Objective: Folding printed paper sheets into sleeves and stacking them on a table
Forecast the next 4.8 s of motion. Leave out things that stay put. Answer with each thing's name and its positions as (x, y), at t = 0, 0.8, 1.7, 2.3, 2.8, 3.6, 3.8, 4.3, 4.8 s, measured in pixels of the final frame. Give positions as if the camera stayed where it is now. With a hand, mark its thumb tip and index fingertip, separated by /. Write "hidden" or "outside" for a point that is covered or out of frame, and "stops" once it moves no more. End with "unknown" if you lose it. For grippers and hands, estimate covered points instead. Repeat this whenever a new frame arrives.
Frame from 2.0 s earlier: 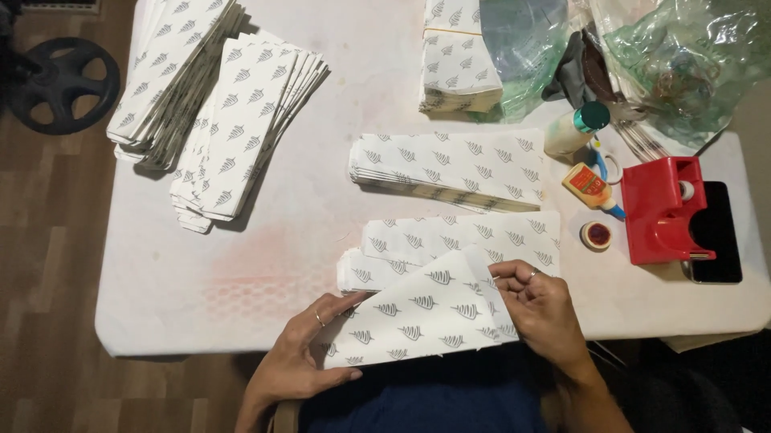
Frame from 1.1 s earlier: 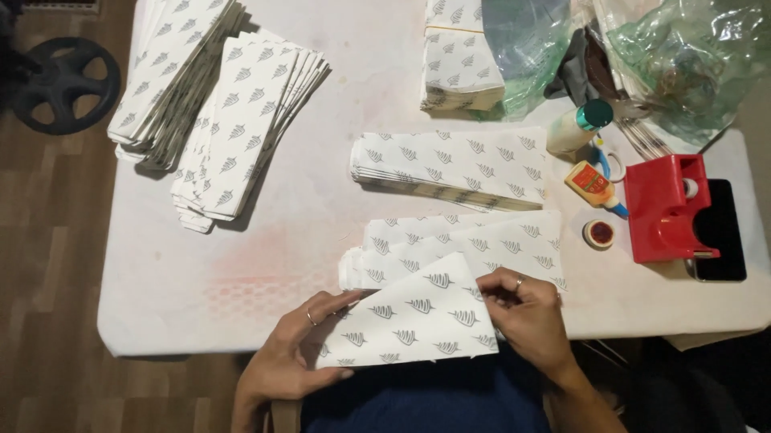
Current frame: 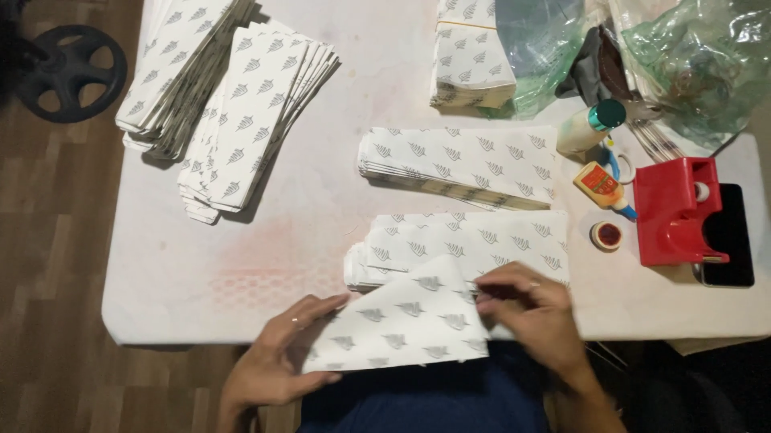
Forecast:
leaf-printed paper sleeve bunch: (400, 325) (266, 320) (277, 314) (413, 322) (348, 313) (422, 320) (415, 322) (255, 311) (486, 255)
leaf-printed paper sleeve: hidden hidden (473, 265) (484, 253) hidden hidden hidden hidden hidden
leaf-printed paper sleeve: hidden hidden hidden hidden (508, 285) (471, 239) (471, 239) hidden hidden
leaf-printed paper sleeve: hidden hidden hidden hidden hidden (502, 309) (506, 304) (471, 254) hidden
left hand: (344, 377)/(344, 295) (233, 394)/(209, 318) (249, 383)/(233, 309) (363, 371)/(366, 298) (302, 375)/(294, 304) (369, 365)/(375, 294) (365, 370)/(362, 297) (225, 388)/(187, 309) (426, 300)/(444, 225)
right hand: (477, 308)/(477, 285) (579, 254)/(578, 245) (569, 270)/(574, 253) (485, 301)/(481, 294) (561, 280)/(567, 250) (500, 295)/(498, 284) (523, 291)/(523, 274) (593, 249)/(588, 236) (550, 273)/(553, 265)

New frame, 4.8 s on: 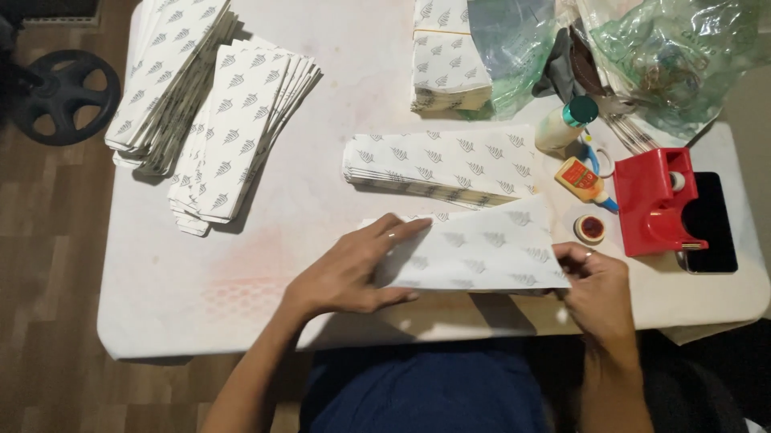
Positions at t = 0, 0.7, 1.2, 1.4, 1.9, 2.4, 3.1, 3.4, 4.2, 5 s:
leaf-printed paper sleeve bunch: (470, 250) (435, 250) stops
leaf-printed paper sleeve bunch: (239, 131) (239, 131) (239, 131) (239, 131) (239, 131) (239, 131) (228, 127) (322, 212) (435, 277) (415, 302)
left hand: (410, 296)/(426, 222) (404, 288)/(432, 209) (425, 307)/(430, 218) (449, 291)/(433, 227) (439, 283)/(429, 228) (351, 222)/(333, 167) (220, 169)/(160, 111) (284, 243)/(233, 169) (381, 326)/(365, 256) (366, 353)/(360, 282)
right hand: (535, 266)/(538, 258) (481, 300)/(446, 214) (462, 315)/(446, 220) (439, 288)/(432, 233) (442, 281)/(438, 231) (500, 275)/(512, 225) (551, 260)/(561, 214) (516, 234)/(515, 203) (481, 268)/(486, 248) (495, 273)/(494, 255)

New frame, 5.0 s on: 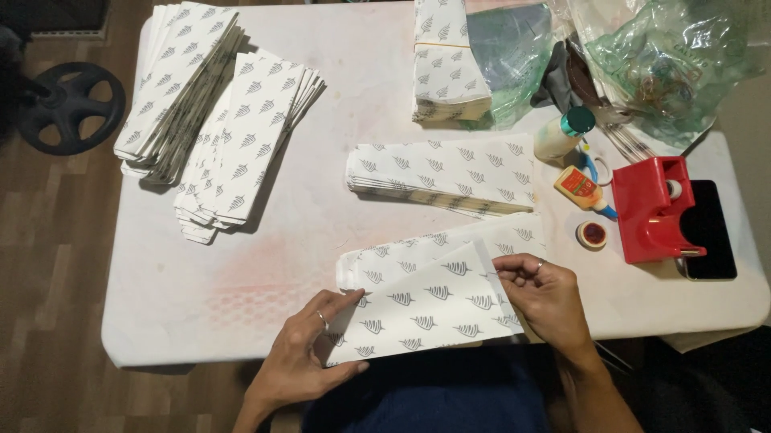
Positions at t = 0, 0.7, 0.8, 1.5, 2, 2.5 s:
leaf-printed paper sleeve bunch: (416, 310) (334, 308) (378, 312) (321, 308) (245, 306) (245, 306)
leaf-printed paper sleeve: (496, 289) (454, 254) (454, 254) hidden hidden hidden
leaf-printed paper sleeve: hidden hidden hidden (468, 283) (441, 258) (441, 258)
left hand: (367, 362)/(361, 291) (288, 376)/(275, 303) (327, 373)/(322, 300) (277, 370)/(265, 303) (313, 320)/(268, 256) (400, 305)/(427, 225)
right hand: (494, 282)/(493, 263) (534, 259)/(530, 249) (483, 296)/(482, 277) (527, 275)/(530, 262) (502, 267)/(508, 223) (475, 304)/(438, 232)

